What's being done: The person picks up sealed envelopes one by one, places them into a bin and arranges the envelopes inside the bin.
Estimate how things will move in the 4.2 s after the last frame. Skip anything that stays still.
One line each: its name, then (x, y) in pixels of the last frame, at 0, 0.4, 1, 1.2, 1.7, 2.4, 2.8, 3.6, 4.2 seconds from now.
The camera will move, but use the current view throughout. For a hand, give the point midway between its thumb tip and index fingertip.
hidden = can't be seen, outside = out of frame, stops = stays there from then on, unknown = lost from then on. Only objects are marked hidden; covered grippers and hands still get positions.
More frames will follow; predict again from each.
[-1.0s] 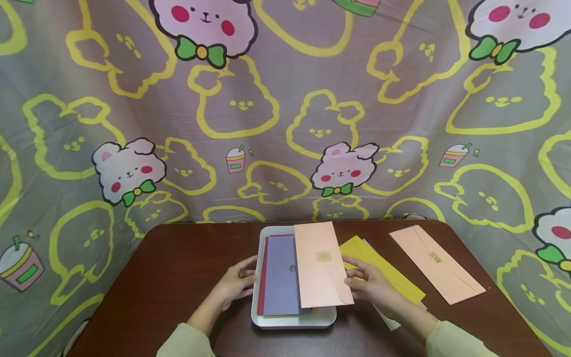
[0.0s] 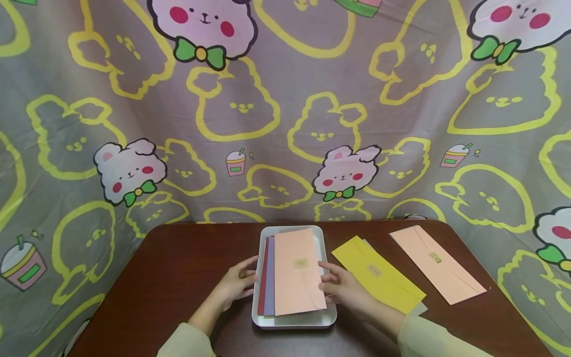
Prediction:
pink envelope with gold seal: (298, 268) (294, 269) (290, 270) (289, 272) (283, 277) stops
right hand: (317, 276) (312, 277) (307, 278) (307, 281) (307, 292) (315, 273) (329, 264) (377, 249) (391, 267)

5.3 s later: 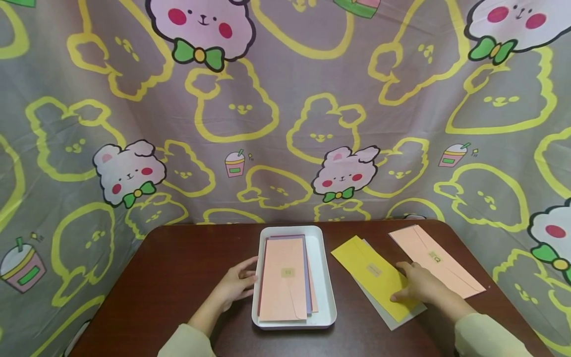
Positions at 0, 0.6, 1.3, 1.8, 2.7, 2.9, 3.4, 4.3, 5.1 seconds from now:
yellow envelope: (375, 275) (375, 274) (376, 272) (377, 273) (372, 272) (372, 271) (367, 262) (356, 257) (333, 260)
right hand: (394, 282) (395, 280) (394, 277) (397, 269) (396, 270) (394, 269) (390, 264) (379, 262) (354, 263)

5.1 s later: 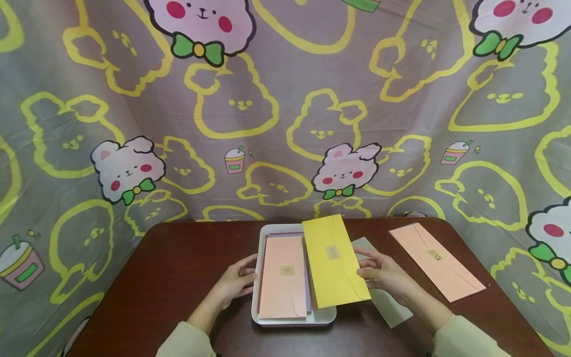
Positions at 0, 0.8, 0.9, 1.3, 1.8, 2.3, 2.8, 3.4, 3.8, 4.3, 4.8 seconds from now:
yellow envelope: (333, 258) (306, 260) (305, 260) (298, 264) (291, 268) (285, 271) stops
right hand: (355, 261) (326, 261) (324, 262) (315, 267) (307, 270) (305, 278) (311, 275) (322, 262) (347, 250) (379, 244) (395, 257)

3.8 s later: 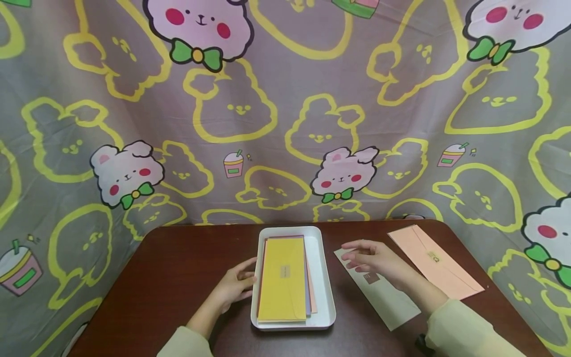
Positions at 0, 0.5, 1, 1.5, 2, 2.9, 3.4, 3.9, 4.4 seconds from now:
right hand: (345, 253) (378, 246) (393, 260) (395, 275) (394, 285) (394, 286) (395, 284) (400, 280) (397, 275)

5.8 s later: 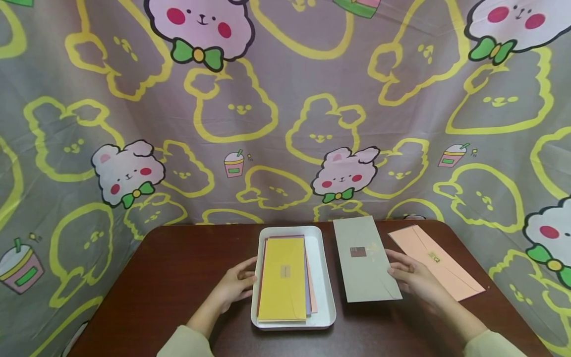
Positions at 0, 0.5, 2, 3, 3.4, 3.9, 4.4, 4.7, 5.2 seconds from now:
gray-green envelope with brown seal: (364, 257) (351, 259) (312, 268) (293, 269) (288, 272) (286, 273) (280, 276) stops
right hand: (386, 260) (374, 262) (332, 269) (310, 270) (305, 273) (304, 277) (308, 276) (310, 275) (321, 268)

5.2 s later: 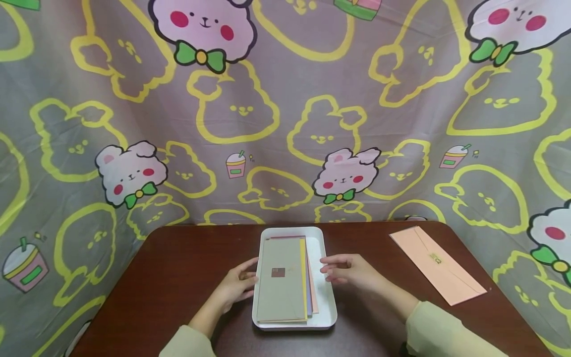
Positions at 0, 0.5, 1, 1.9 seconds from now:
right hand: (323, 268) (345, 255) (373, 244) (432, 242)

